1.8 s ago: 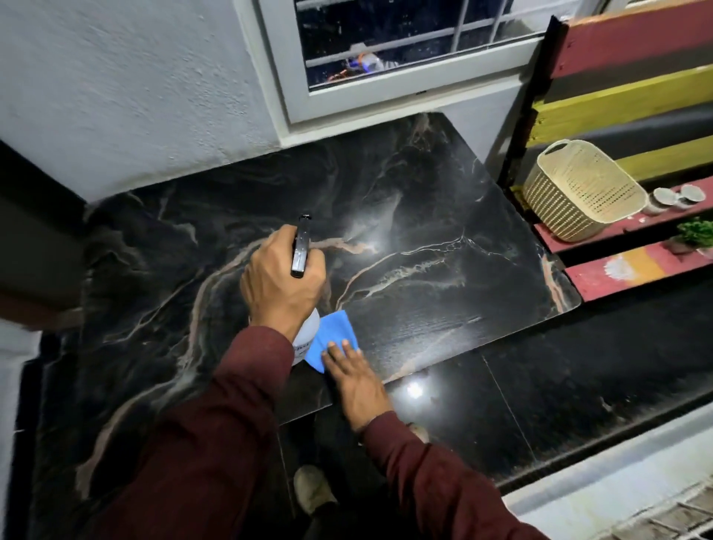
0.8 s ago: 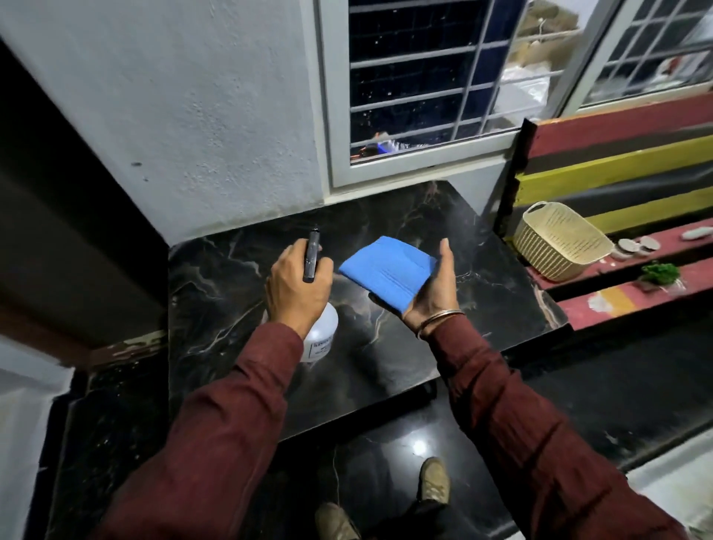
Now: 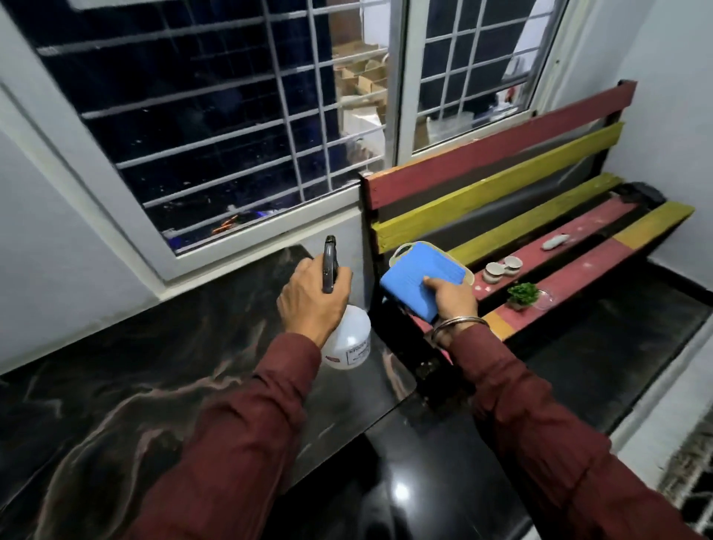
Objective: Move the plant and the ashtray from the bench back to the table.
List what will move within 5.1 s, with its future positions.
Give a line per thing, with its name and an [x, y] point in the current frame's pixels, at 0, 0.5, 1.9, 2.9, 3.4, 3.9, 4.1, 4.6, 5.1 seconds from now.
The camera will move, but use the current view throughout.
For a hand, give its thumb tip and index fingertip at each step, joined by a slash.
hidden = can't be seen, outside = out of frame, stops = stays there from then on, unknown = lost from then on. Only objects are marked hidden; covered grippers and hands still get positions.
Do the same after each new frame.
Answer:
white spray bottle with black trigger: [341, 312] [430, 254] [417, 267] stops
blue rag: [421, 279] [484, 264] [439, 293] stops
small green potted plant: [521, 295] [521, 295] [521, 295] [521, 295] [521, 295] [526, 281] [526, 263] [487, 217] [396, 212]
clear glass ashtray: [541, 299] [541, 299] [541, 299] [541, 299] [541, 299] [541, 300] [543, 289] [513, 234] [434, 214]
left hand: [341, 264]/[330, 284] [443, 216]/[432, 227] [422, 255]/[418, 255] [509, 265]/[510, 244] [541, 293]/[528, 280] [527, 282]/[525, 275] [531, 263]/[527, 257] [497, 211]/[484, 212] [406, 204]/[392, 204]
right hand: [420, 282]/[429, 278] [486, 249]/[489, 257] [435, 288]/[437, 269] [535, 271]/[543, 254] [545, 305]/[547, 300] [556, 296]/[558, 296] [557, 286]/[562, 287] [529, 230]/[535, 233] [452, 212]/[459, 213]

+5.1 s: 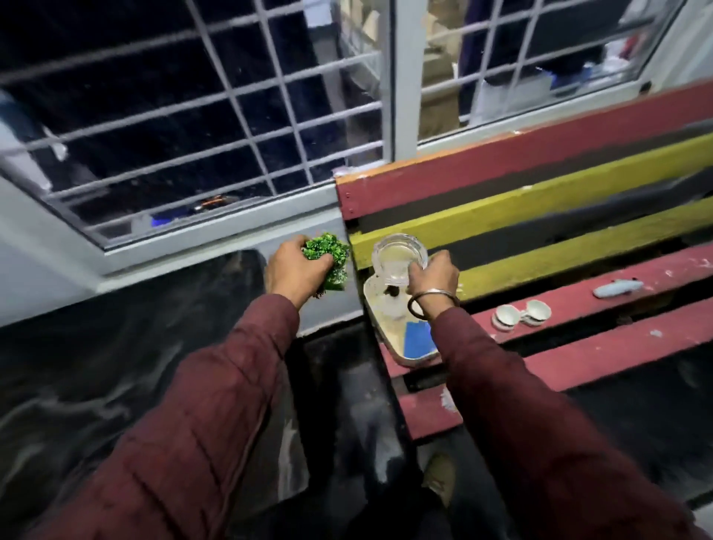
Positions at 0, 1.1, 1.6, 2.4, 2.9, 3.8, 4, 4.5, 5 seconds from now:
small green potted plant: [325, 258] [35, 327] [61, 316] [103, 306] [117, 311] [129, 306] [132, 306] [103, 304] [103, 304]
clear glass ashtray: [399, 258] [159, 298] [139, 307] [150, 301] [158, 300] [166, 297] stops
left hand: [330, 255]/[319, 247] [19, 316]/[2, 319] [53, 305]/[43, 313] [99, 298]/[88, 303] [98, 339]/[102, 313] [127, 323]/[122, 307] [130, 325]/[123, 307] [71, 335]/[59, 306] [160, 306]/[151, 271]
right hand: [416, 265]/[431, 266] [162, 298]/[185, 292] [146, 311]/[158, 307] [157, 301]/[173, 299] [167, 302]/[181, 298] [174, 299]/[192, 294] [176, 300]/[191, 296] [161, 301]/[183, 273] [222, 299]/[242, 255]

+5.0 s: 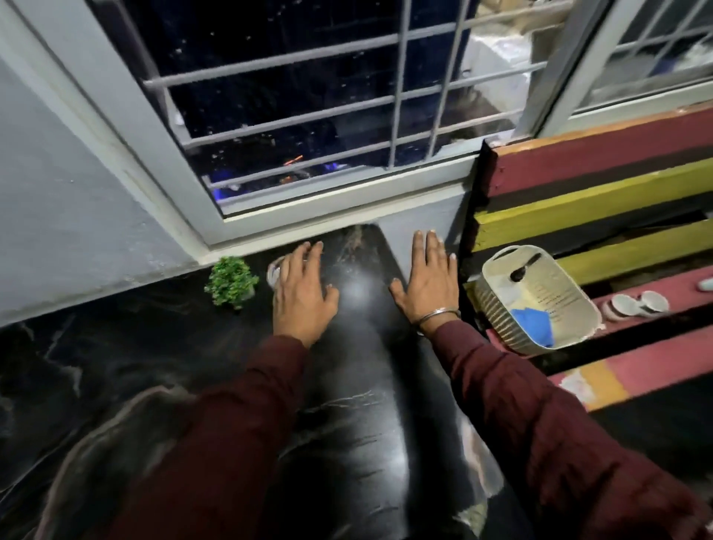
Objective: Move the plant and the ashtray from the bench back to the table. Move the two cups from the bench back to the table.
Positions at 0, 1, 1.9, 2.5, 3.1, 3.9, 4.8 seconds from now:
small white cup: [621, 307] [621, 307] [621, 307] [633, 257] [503, 273] [124, 393] [10, 364]
small white cup: [652, 303] [652, 303] [652, 303] [673, 261] [561, 250] [227, 319] [85, 334]
left hand: [329, 288]/[315, 246] [649, 288]/[645, 266] [635, 318]/[627, 298] [659, 255]/[629, 254] [540, 281]/[498, 264] [155, 384]/[105, 390] [20, 370]/outside
right hand: [395, 281]/[422, 232] [696, 309]/outside [643, 311]/[646, 287] [661, 268]/[678, 256] [545, 270]/[559, 241] [213, 345]/[223, 304] [80, 356]/[80, 321]

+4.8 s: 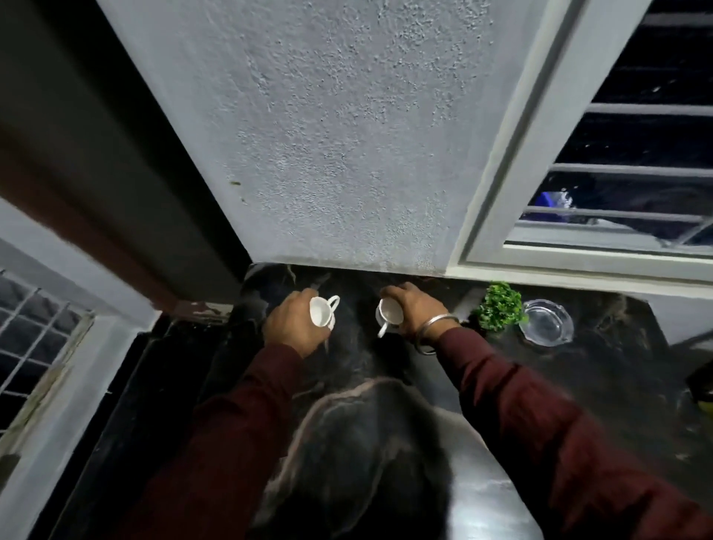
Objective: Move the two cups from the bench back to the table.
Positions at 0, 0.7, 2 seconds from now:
small white cup: [320, 312] [325, 300] [326, 294]
small white cup: [390, 313] [368, 299] [363, 293]
left hand: [334, 323]/[319, 299] [317, 324]/[337, 276] [319, 310]/[320, 274]
right hand: [383, 332]/[382, 297] [364, 310]/[360, 271] [359, 309]/[368, 279]

